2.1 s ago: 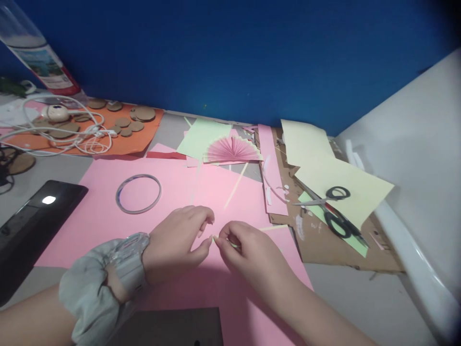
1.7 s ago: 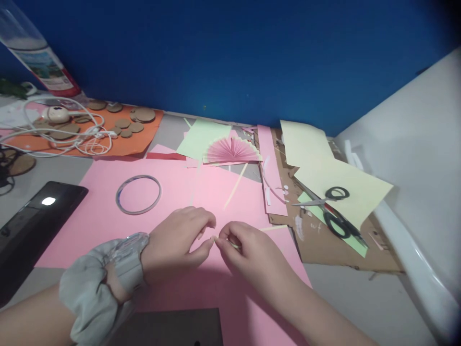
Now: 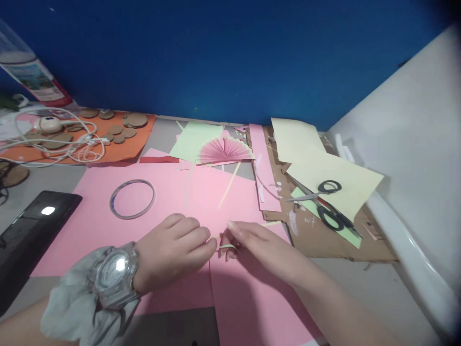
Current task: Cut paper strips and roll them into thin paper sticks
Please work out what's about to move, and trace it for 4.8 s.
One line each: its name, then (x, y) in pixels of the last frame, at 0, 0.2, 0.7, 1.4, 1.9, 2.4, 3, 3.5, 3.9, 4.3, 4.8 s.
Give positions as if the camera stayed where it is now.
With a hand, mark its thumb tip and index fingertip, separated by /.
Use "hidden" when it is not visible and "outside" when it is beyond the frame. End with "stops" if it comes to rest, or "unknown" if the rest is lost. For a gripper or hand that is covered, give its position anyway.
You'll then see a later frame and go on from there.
thin light green paper strip: (228, 247) (223, 246) (218, 247) (215, 241) (215, 241) (214, 236) (272, 258) (219, 261) (212, 243) (212, 239) (211, 239)
left hand: (206, 243)/(211, 244) (203, 240)/(212, 244) (211, 241)/(213, 250) (213, 240)/(212, 250) (210, 243)/(210, 250) (214, 248)/(207, 237) (213, 249)/(212, 234) (217, 259)/(213, 239) (218, 260)/(212, 241) (216, 259)/(212, 240) (200, 246)/(211, 238)
right hand: (230, 220)/(225, 251) (223, 234)/(224, 253) (221, 239)/(225, 256) (221, 237)/(225, 253) (222, 237)/(222, 249) (222, 233)/(223, 245) (249, 205)/(256, 218) (228, 250)/(236, 270) (221, 240)/(226, 254) (218, 240)/(224, 253) (216, 237)/(223, 251)

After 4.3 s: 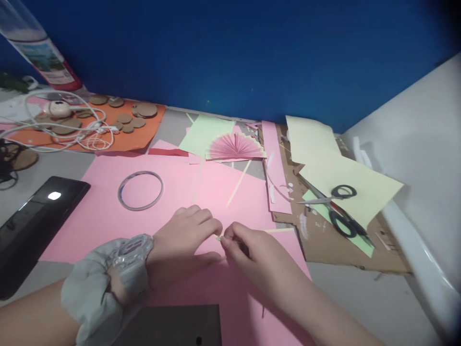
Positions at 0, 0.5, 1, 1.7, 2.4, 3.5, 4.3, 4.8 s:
left hand: (224, 257)/(219, 238) (208, 243)/(219, 236) (209, 240)/(217, 235) (212, 239)/(217, 236) (206, 248)/(219, 238) (205, 247)/(218, 239) (202, 248)/(217, 236) (207, 242)/(217, 238)

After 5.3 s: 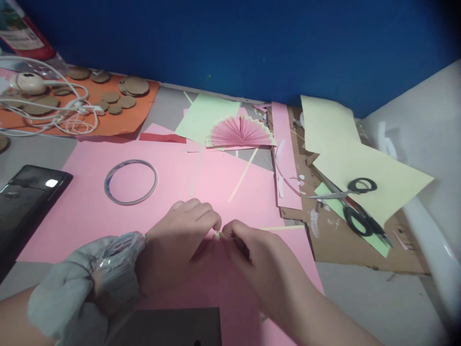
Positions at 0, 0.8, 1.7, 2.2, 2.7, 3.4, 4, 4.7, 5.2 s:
left hand: (208, 240)/(216, 237) (210, 235)/(216, 237) (207, 233)/(218, 228) (205, 235)/(217, 228) (207, 235)/(219, 227) (206, 287)/(217, 245) (210, 294)/(220, 241) (210, 294)/(220, 241) (218, 331)/(219, 234)

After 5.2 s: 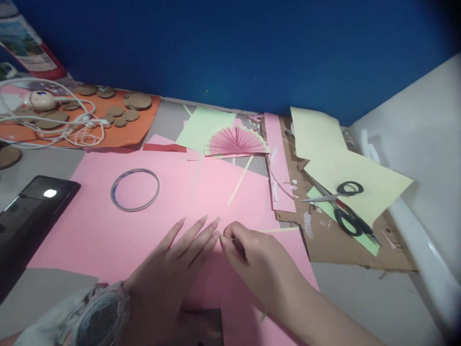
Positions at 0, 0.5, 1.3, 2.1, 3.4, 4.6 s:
thin light green paper strip: (220, 236) (251, 244) (232, 237) (235, 236) (233, 237) (237, 236)
left hand: (221, 330)/(220, 238) (205, 260)/(220, 233) (206, 267)/(221, 236) (227, 334)/(220, 235) (228, 305)/(220, 230) (235, 315)/(234, 242)
right hand: (231, 239)/(233, 250) (242, 258)/(249, 267) (247, 233)/(250, 247) (248, 236)/(258, 248) (247, 236)/(254, 246) (249, 235)/(253, 246)

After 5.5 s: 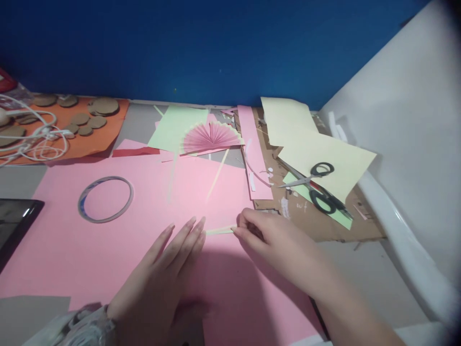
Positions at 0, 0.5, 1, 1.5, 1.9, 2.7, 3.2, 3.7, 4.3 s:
thin light green paper strip: (223, 231) (220, 229) (220, 229) (220, 229) (220, 229) (231, 227) (217, 230) (228, 222) (225, 223)
pink paper sheet with a pale yellow edge: (245, 279) (247, 278) (247, 277) (247, 278) (247, 276) (250, 281) (239, 286) (239, 275) (236, 272)
left hand: (214, 299)/(207, 234) (214, 298)/(206, 235) (214, 298)/(206, 236) (214, 298)/(207, 235) (214, 299)/(206, 236) (224, 282)/(231, 230) (205, 283)/(212, 235) (221, 278)/(221, 227) (218, 280)/(220, 226)
right hand: (243, 225)/(251, 240) (241, 223)/(248, 237) (239, 223)/(251, 236) (238, 223)/(250, 236) (239, 223)/(248, 234) (240, 223)/(249, 235) (234, 230)/(238, 239) (244, 214)/(248, 225) (240, 219)/(244, 226)

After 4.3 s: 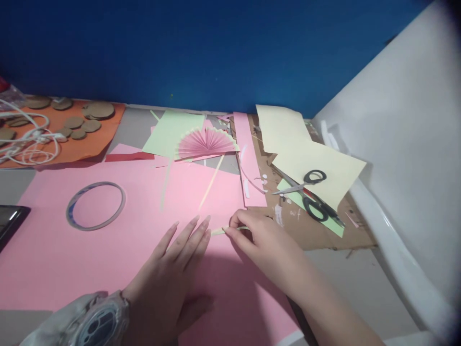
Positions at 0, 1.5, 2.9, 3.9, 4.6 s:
pink paper sheet with a pale yellow edge: (228, 283) (228, 283) (221, 286) (215, 292) (214, 290)
left hand: (210, 291)/(212, 234) (221, 296)/(224, 230) (216, 305)/(215, 239) (210, 297)/(217, 244) (211, 299)/(219, 240)
right hand: (233, 227)/(237, 235) (232, 226)/(239, 235) (242, 224)/(249, 236) (231, 231)/(240, 242) (236, 227)/(243, 236)

